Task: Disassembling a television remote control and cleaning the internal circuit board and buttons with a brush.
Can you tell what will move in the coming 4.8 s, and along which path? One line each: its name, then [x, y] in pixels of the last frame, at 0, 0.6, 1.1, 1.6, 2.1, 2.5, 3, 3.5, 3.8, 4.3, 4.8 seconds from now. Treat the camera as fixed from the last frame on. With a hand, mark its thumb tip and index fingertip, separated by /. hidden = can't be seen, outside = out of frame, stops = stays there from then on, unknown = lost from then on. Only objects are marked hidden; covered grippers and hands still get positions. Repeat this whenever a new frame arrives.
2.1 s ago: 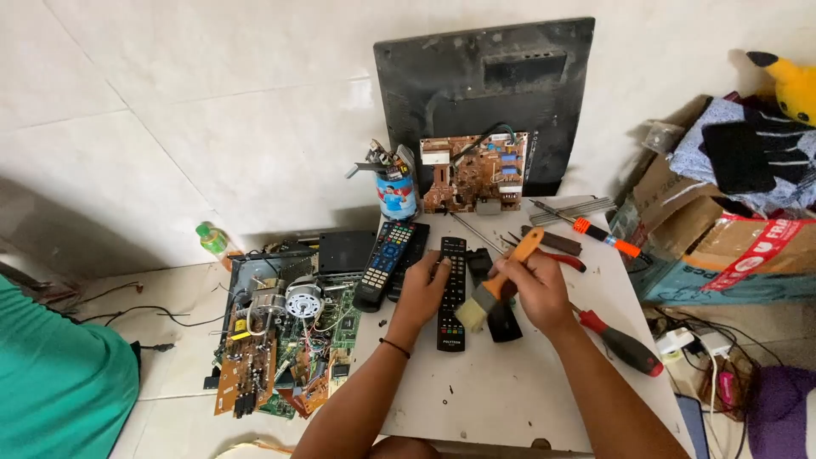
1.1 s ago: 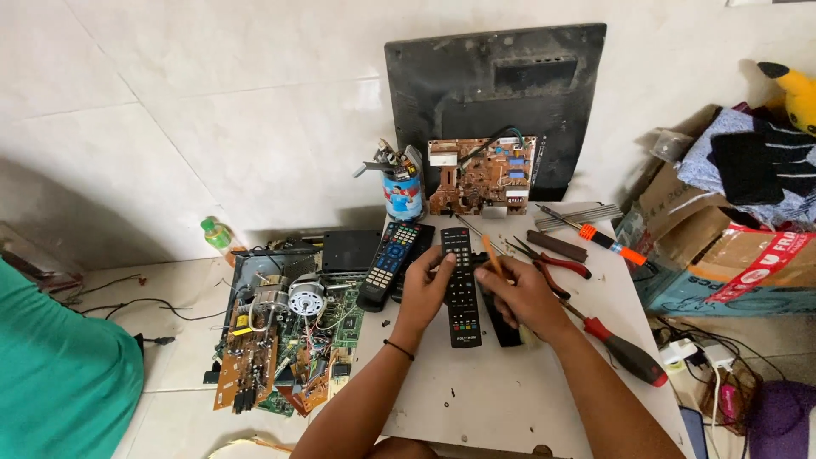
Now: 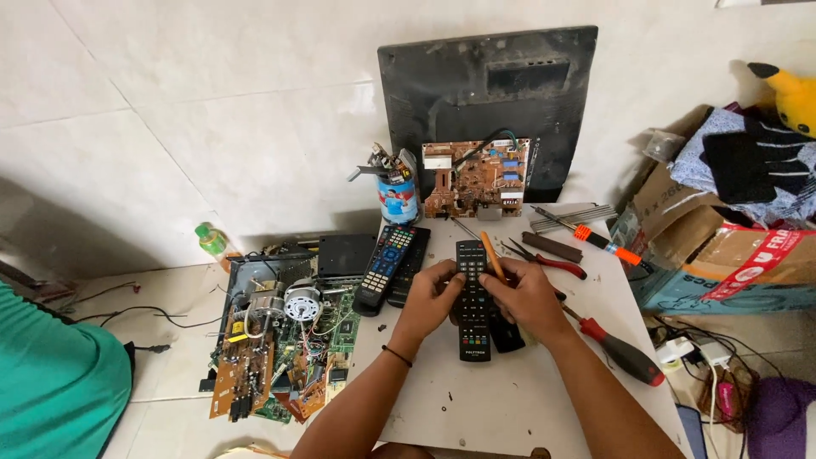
orange-handled paintbrush: [500, 275] [498, 278] [495, 275] [497, 275] [524, 268] [502, 277] [497, 277] [501, 305] [512, 265] [502, 296] [518, 271]
black remote front half with buttons: [473, 301] [473, 312] [476, 316] [476, 314] [461, 300] [457, 293] [454, 291] [448, 282] stops
left hand: [458, 274]/[466, 280] [460, 273]/[461, 298] [463, 281]/[460, 306] [464, 280]/[457, 304] [451, 260]/[453, 283] [443, 259]/[449, 271] [444, 258]/[450, 266] [430, 250]/[435, 251] [427, 250]/[433, 249] [431, 252]/[441, 258] [431, 253]/[443, 261]
right hand: [484, 279]/[483, 281] [482, 279]/[484, 291] [479, 274]/[487, 286] [484, 273]/[486, 293] [542, 244]/[507, 253] [493, 271]/[484, 285] [486, 279]/[474, 284] [496, 287]/[491, 307] [499, 265]/[489, 266] [501, 275]/[491, 287] [522, 258]/[510, 259]

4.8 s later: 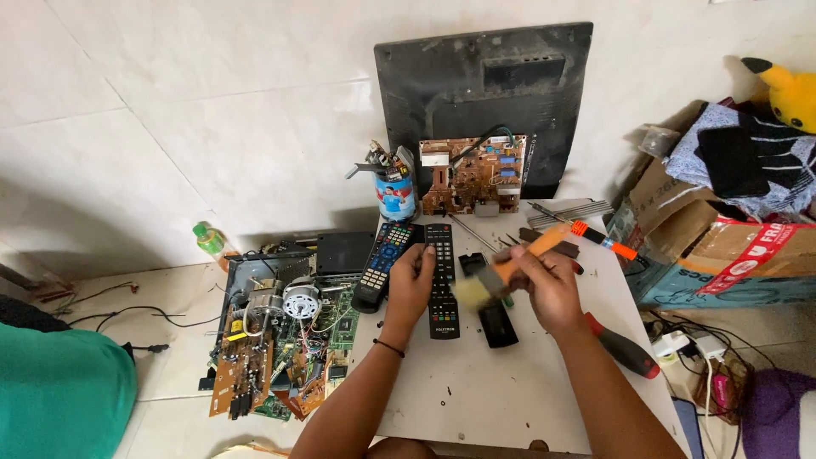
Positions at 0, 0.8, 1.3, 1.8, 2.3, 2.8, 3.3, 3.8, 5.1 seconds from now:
orange-handled paintbrush: [513, 265] [513, 250] [537, 240] [524, 265] [523, 265] [514, 265] [533, 258] [527, 255] [485, 276]
black remote front half with buttons: [441, 282] [450, 286] [451, 289] [450, 288] [459, 302] [463, 316] [454, 314] [451, 317] [453, 335]
left hand: [426, 249]/[438, 257] [440, 252]/[445, 253] [443, 254]/[446, 253] [444, 256]/[446, 256] [458, 268]/[466, 275] [466, 270]/[471, 274] [458, 269]/[462, 272] [456, 270]/[457, 271] [471, 284]/[470, 294]
right hand: [516, 252]/[504, 253] [510, 245]/[501, 233] [543, 238]/[534, 232] [532, 244]/[521, 253] [498, 251]/[498, 264] [493, 258]/[490, 269] [550, 232]/[513, 236] [501, 250]/[499, 239] [476, 278]/[480, 269]

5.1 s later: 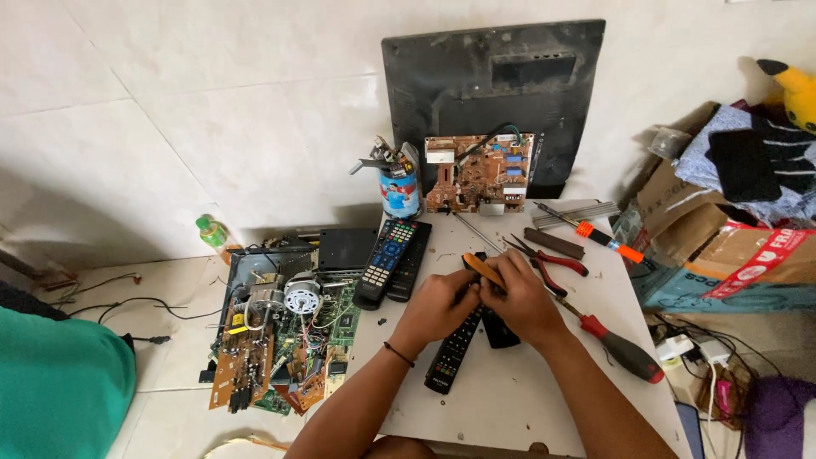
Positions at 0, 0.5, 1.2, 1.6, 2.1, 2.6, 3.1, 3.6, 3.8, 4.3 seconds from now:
orange-handled paintbrush: [491, 275] [538, 257] [516, 261] [527, 256] [487, 280] [507, 270] [488, 279] [545, 254] [560, 239] [540, 245]
black remote front half with buttons: [458, 335] [458, 319] [452, 319] stops
black remote back cover: [495, 319] [495, 319] [495, 319] [495, 319] [493, 304] [495, 278] [470, 280] [484, 243] [477, 237] [476, 241]
left hand: [476, 284]/[475, 293] [468, 275]/[471, 280] [455, 272]/[459, 265] [453, 264]/[453, 261] [449, 273]/[447, 252] [466, 263]/[473, 265] [459, 267]/[470, 254] [459, 264]/[466, 242] [452, 258]/[458, 239] [452, 258]/[457, 239]
right hand: [482, 277]/[486, 268] [523, 258]/[511, 259] [491, 258]/[486, 258] [517, 251]/[516, 245] [471, 306]/[500, 286] [479, 283]/[496, 263] [477, 281]/[475, 287] [544, 242]/[523, 223] [548, 238]/[552, 214] [528, 243]/[533, 219]

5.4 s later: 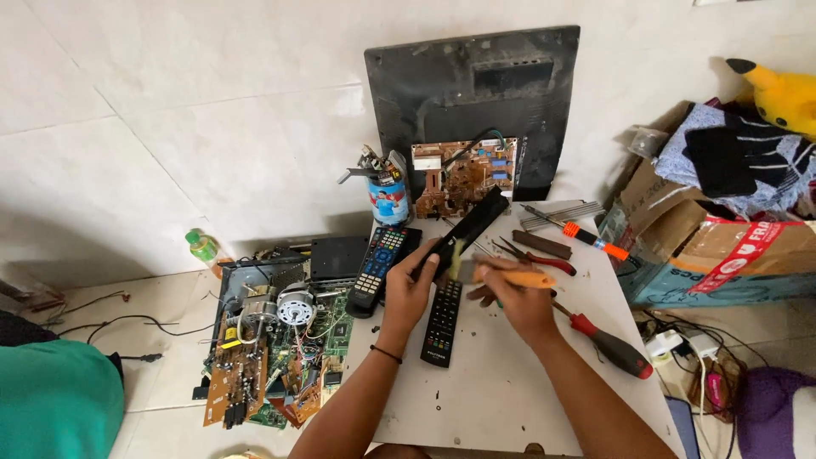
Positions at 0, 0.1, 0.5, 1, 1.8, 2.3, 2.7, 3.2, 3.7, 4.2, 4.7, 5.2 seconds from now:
orange-handled paintbrush: [500, 274] [494, 280] [493, 272] [493, 271] [531, 250] [487, 286] [489, 285] [526, 254] [507, 261] [511, 267] [489, 285] [484, 297]
black remote back cover: [462, 237] [460, 236] [464, 236] [463, 239] [459, 245] [465, 243] [458, 238] [458, 269] [449, 316] [439, 320] stops
left hand: [432, 256]/[436, 239] [430, 255]/[434, 239] [433, 254]/[440, 237] [428, 253]/[438, 239] [428, 253]/[440, 241] [424, 253]/[435, 240] [421, 251]/[430, 237] [416, 249]/[424, 236] [437, 264]/[436, 245] [433, 251]/[439, 251] [428, 248]/[434, 287] [429, 240]/[438, 285]
right hand: [477, 272]/[471, 260] [473, 279]/[466, 265] [472, 267]/[468, 255] [481, 270]/[472, 252] [518, 248]/[527, 225] [473, 286]/[465, 274] [468, 282]/[461, 264] [518, 244]/[511, 233] [496, 254]/[488, 247] [496, 261]/[487, 249] [476, 278]/[472, 258] [471, 295]/[462, 289]

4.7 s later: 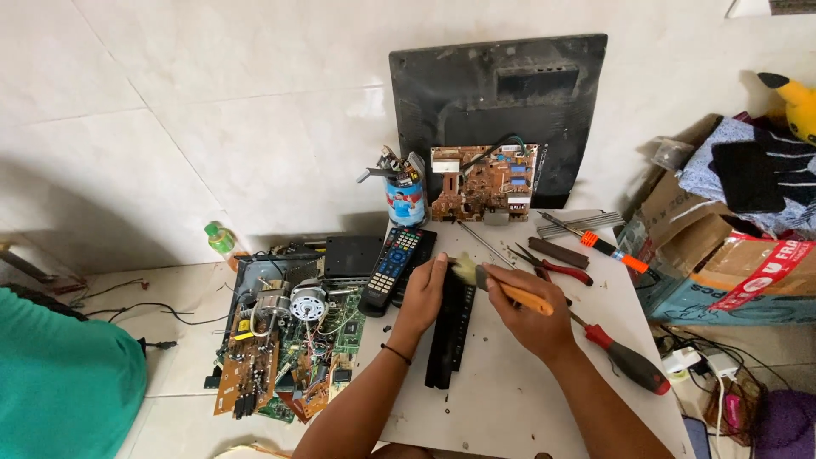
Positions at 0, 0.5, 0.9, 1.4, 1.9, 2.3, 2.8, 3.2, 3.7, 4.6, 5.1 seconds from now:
orange-handled paintbrush: [502, 288] [496, 300] [508, 278] [494, 292] [304, 294] [275, 302] [365, 272] [464, 273] [510, 268] [483, 305] [516, 272]
black remote back cover: [447, 324] [446, 324] [444, 320] [437, 312] [275, 326] [237, 311] [339, 260] [439, 257] [438, 269] [436, 278] [439, 282]
left hand: [442, 250]/[447, 289] [443, 242]/[451, 287] [431, 241]/[443, 283] [416, 239]/[436, 276] [202, 301]/[228, 289] [164, 325]/[184, 298] [338, 271]/[327, 266] [438, 264]/[431, 231] [427, 264]/[447, 257] [424, 263]/[430, 260] [427, 267]/[434, 264]
right hand: [489, 281]/[486, 261] [484, 298]/[474, 292] [495, 271]/[484, 269] [484, 276]/[472, 291] [303, 335]/[316, 318] [276, 337]/[293, 330] [365, 289]/[368, 270] [458, 285]/[465, 274] [497, 272]/[480, 276] [471, 309]/[457, 299] [491, 275]/[485, 261]

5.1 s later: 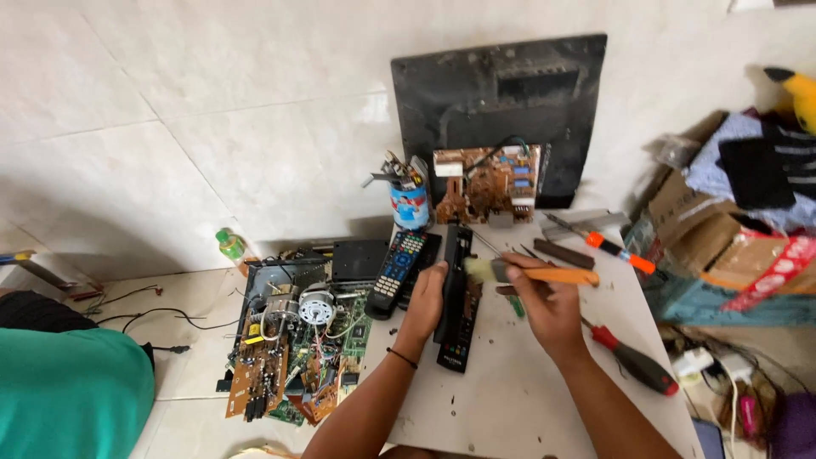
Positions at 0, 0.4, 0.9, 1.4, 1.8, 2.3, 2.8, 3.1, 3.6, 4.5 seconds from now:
orange-handled paintbrush: [529, 273] [552, 268] [567, 272] [545, 266] [549, 272] [537, 274] [541, 271] [542, 271] [540, 274] [543, 283]
black remote back cover: [451, 283] [462, 289] [464, 288] [481, 283] [485, 279] [488, 278] stops
left hand: [441, 268]/[447, 265] [468, 268]/[486, 285] [459, 268]/[468, 267] [477, 275]/[489, 270] [488, 288]/[490, 273] [484, 285]/[487, 274] [490, 293]/[489, 276] [490, 293]/[490, 277] [489, 291]/[488, 275] [491, 291]/[490, 281]
right hand: [505, 275]/[499, 261] [538, 261]/[531, 245] [554, 261]/[540, 255] [515, 274]/[512, 263] [515, 277]/[514, 273] [499, 289]/[506, 282] [501, 288]/[512, 291] [500, 285]/[514, 295] [509, 284]/[507, 287] [506, 297]/[503, 273]

